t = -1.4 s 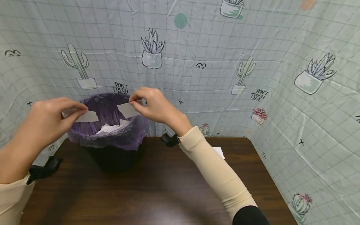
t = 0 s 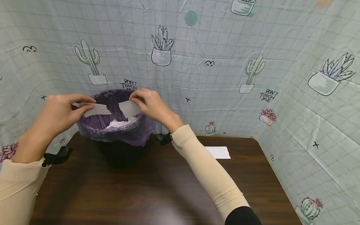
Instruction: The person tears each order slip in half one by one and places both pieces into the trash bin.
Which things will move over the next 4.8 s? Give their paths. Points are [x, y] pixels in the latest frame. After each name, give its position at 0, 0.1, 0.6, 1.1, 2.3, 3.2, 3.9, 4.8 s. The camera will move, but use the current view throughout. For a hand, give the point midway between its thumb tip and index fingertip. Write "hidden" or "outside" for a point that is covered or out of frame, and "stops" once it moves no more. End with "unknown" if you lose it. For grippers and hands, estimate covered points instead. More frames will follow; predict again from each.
white lined order slip: [218, 153] [218, 153] [218, 153] [218, 153] [216, 151] [206, 161] [185, 173] [183, 174]
left hand: [96, 105] [98, 105] [101, 111] [113, 120] [172, 165] [176, 167] [180, 163] [181, 169]
right hand: [132, 100] [134, 100] [146, 99] [186, 114] [217, 146] [208, 155] [187, 166] [184, 168]

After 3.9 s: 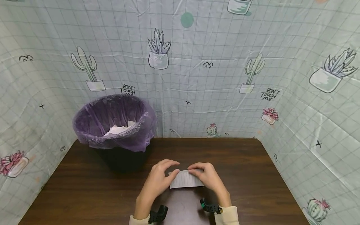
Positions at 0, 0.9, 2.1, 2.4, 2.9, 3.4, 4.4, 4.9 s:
white lined order slip: [186, 179] [184, 181] [180, 182] [178, 183] [175, 184] [178, 184] [176, 186] [176, 187]
left hand: [181, 167] [183, 173] [180, 171] [178, 171] [178, 173] [178, 174] [179, 176] [177, 178]
right hand: [189, 170] [185, 172] [182, 171] [180, 172] [179, 174] [180, 174] [180, 176] [180, 178]

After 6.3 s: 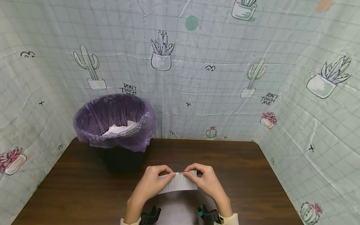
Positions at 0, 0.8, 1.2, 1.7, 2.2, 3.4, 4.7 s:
white lined order slip: [178, 182] [174, 188] [172, 188] [176, 183] [173, 185] [186, 179] [192, 173]
left hand: [177, 173] [172, 176] [171, 176] [172, 175] [169, 175] [166, 173] [161, 169]
right hand: [185, 172] [183, 177] [182, 178] [185, 172] [186, 174] [190, 170] [197, 166]

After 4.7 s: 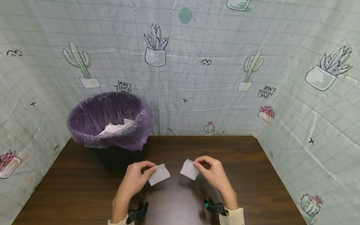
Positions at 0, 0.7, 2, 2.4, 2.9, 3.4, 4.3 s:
white lined order slip: [190, 169] [183, 164] [137, 120] [125, 111] [127, 113] [127, 115] hidden
torn lined order slip half: [159, 174] [149, 170] [101, 131] [91, 120] [93, 123] [93, 125] hidden
left hand: [159, 167] [151, 162] [102, 125] [88, 114] [92, 117] [91, 119] [111, 127]
right hand: [195, 163] [186, 156] [140, 113] [127, 104] [131, 106] [132, 107] [153, 110]

